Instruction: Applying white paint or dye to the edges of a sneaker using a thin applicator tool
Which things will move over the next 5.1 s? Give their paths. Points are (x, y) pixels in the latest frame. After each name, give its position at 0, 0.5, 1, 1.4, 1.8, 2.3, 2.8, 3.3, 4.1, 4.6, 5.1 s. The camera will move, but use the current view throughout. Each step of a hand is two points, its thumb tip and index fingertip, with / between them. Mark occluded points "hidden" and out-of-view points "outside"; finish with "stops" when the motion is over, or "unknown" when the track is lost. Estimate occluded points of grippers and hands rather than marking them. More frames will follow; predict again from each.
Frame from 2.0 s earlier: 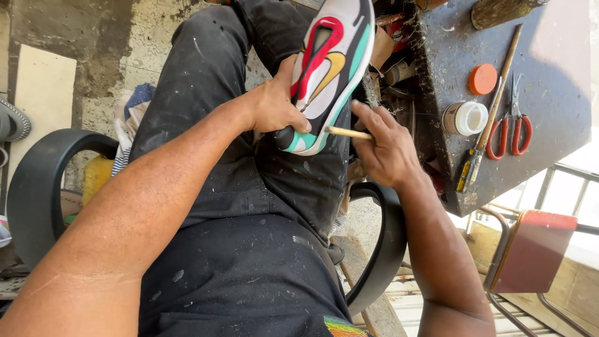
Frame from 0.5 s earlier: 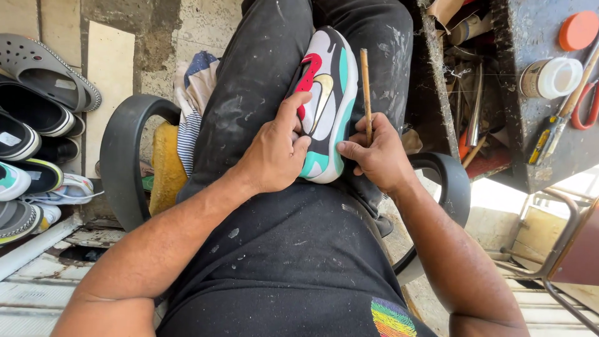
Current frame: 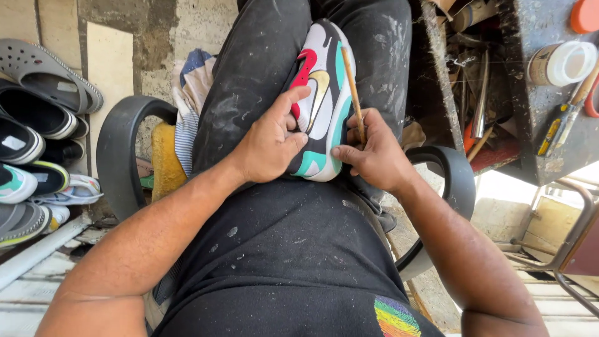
white, teal, red and black sneaker: (321, 101) (323, 100) (322, 102) (323, 104) (324, 101) (322, 104) (325, 102) (324, 101) (361, 111) (349, 141) (379, 149)
thin wooden-handled paintbrush: (355, 101) (348, 85) (354, 60) (346, 58) (346, 67) (345, 90) (344, 105) (357, 69) (452, 64) (468, 90) (550, 88)
left hand: (299, 137)/(306, 89) (305, 135)/(314, 65) (306, 134)/(305, 54) (309, 135)/(309, 56) (311, 141)/(314, 62) (312, 143)/(318, 67) (310, 143)/(322, 69) (310, 141)/(320, 71) (331, 208)/(367, 191) (354, 158)/(356, 7) (385, 219)/(366, 101)
right hand: (332, 151)/(350, 125) (340, 126)/(357, 111) (347, 96)/(357, 96) (346, 90)/(353, 95) (341, 119)/(357, 101) (336, 144)/(358, 115) (335, 161)/(353, 127) (336, 136)/(352, 108) (379, 126)/(423, 79) (375, 158)/(420, 96) (434, 152)/(491, 86)

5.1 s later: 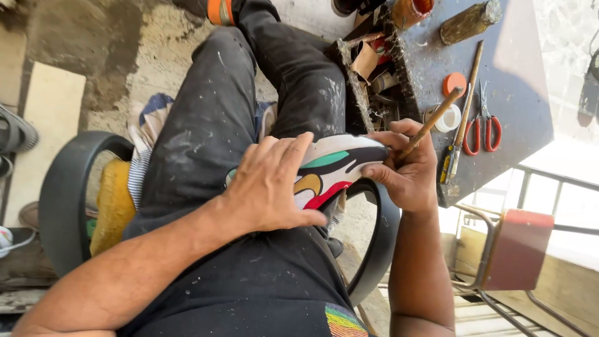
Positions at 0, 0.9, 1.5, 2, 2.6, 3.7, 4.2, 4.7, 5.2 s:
white, teal, red and black sneaker: (323, 170) (324, 167) (312, 181) (270, 186) (262, 187) (258, 183) (259, 178) (264, 190) (306, 191)
thin wooden-handled paintbrush: (427, 126) (401, 136) (385, 143) (426, 190) (359, 171) (318, 232) (301, 228) (320, 254) (348, 121)
left hand: (330, 226)/(311, 133) (349, 190)/(333, 122) (347, 161)/(343, 138) (317, 200)/(336, 182) (312, 215)/(322, 202) (312, 207)/(325, 192) (313, 211)/(323, 198) (225, 196)/(222, 112) (276, 180)/(355, 125)
right hand: (363, 172)/(394, 125) (350, 165)/(371, 132) (348, 159)/(369, 133) (371, 205)/(390, 198) (319, 197)/(337, 194) (307, 220)/(339, 196) (309, 220)/(331, 206) (315, 231)/(334, 215) (332, 189)/(311, 148)

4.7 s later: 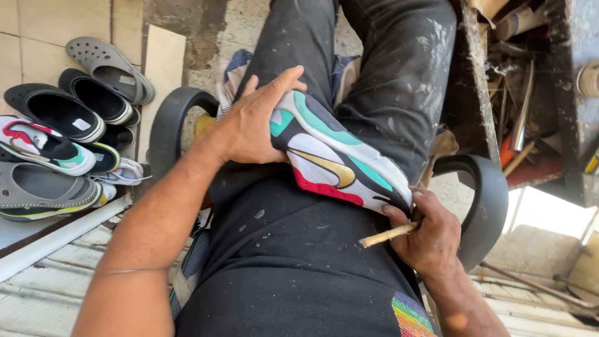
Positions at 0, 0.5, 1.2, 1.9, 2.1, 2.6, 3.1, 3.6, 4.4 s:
white, teal, red and black sneaker: (337, 157) (386, 166) (403, 142) (413, 112) (427, 121) (454, 128) (437, 125) (413, 122) (422, 115)
thin wooden-handled paintbrush: (391, 234) (458, 79) (516, 97) outside outside outside (527, 140) outside outside
left hand: (296, 160)/(299, 67) (350, 150)/(477, 82) (430, 120)/(411, 8) (449, 75)/(467, 5) (488, 96)/(481, 27) (468, 118)/(497, 45) (482, 135)/(486, 45) (451, 80)/(462, 29) (456, 76)/(457, 26)
right hand: (389, 209)/(415, 194) (420, 166)/(399, 112) (438, 138)/(438, 97) outside outside outside (505, 91)/(510, 87) outside outside

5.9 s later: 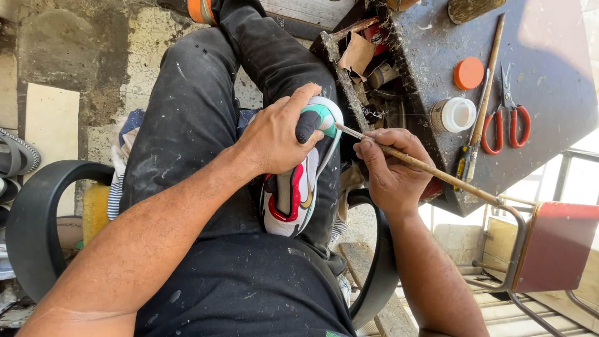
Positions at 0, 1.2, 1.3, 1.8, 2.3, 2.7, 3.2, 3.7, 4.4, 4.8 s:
thin wooden-handled paintbrush: (419, 165) (399, 175) (408, 179) (410, 179) (390, 176) (392, 164) (413, 151) (415, 149) (400, 159) (418, 117)
left hand: (319, 135)/(319, 88) (318, 136)/(320, 91) (318, 134)/(319, 88) (319, 136)/(321, 87) (317, 136)/(319, 89) (315, 136)/(317, 91) (316, 135)/(315, 89) (314, 136)/(315, 89) (318, 139)/(314, 94) (324, 174)/(326, 100)
right hand: (367, 141)/(378, 141) (353, 144)/(358, 150) (358, 145)/(363, 152) (357, 144)/(365, 151) (347, 135)/(352, 140) (344, 127)/(348, 131) (356, 141)/(360, 145) (365, 125)/(375, 128) (351, 154)/(358, 159) (377, 132)/(365, 118)

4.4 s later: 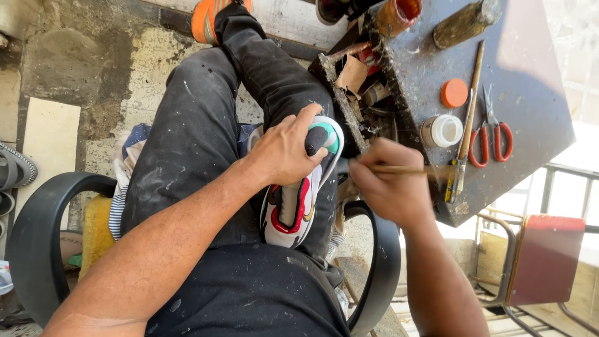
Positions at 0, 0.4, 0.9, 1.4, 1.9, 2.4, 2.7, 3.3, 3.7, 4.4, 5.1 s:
white, teal, red and black sneaker: (298, 184) (309, 187) (303, 193) (307, 187) (304, 197) (314, 203) (314, 205) (301, 189) (300, 180) stops
thin wooden-handled paintbrush: (398, 169) (414, 131) (361, 129) (377, 125) (365, 154) (354, 144) (345, 140) (355, 134) (442, 151) (517, 145) (502, 167)
left hand: (321, 151)/(317, 109) (330, 183)/(331, 115) (324, 177)/(330, 122) (325, 211)/(325, 123) (329, 227)/(328, 136) (346, 237)/(344, 153) (345, 237)/(345, 153) (322, 203)/(311, 110) (314, 162)/(305, 113) (314, 154)/(310, 109) (315, 154)/(310, 109)
right hand: (352, 165)/(359, 169) (376, 145)/(365, 132) (340, 139)/(349, 140) (354, 143)/(333, 136) (343, 164)/(326, 149) (340, 159)/(336, 164) (341, 158)/(347, 169) (342, 150)/(320, 139) (415, 138)/(395, 138) (475, 140)/(478, 133) (490, 143)/(493, 161)

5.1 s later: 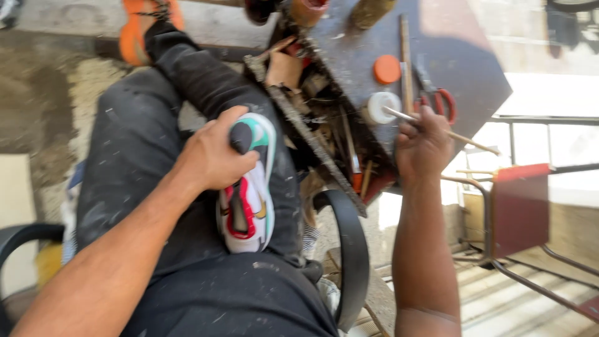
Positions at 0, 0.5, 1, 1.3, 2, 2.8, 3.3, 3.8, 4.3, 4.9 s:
white, teal, red and black sneaker: (248, 183) (241, 186) (240, 186) (240, 187) (238, 189) (236, 188) (238, 189) (237, 190) (240, 191) (235, 189)
thin wooden-handled paintbrush: (440, 130) (355, 150) (339, 140) (337, 148) (329, 150) (321, 162) (320, 154) (324, 132) (313, 138) (366, 133)
right hand: (425, 109)/(431, 126) (303, 155)/(313, 151) (286, 141)/(294, 141) (283, 145)/(292, 145) (275, 147)/(279, 152) (273, 151)/(279, 163) (270, 158)/(273, 167) (272, 149)/(278, 148) (268, 149)/(269, 153) (317, 147)/(323, 153)

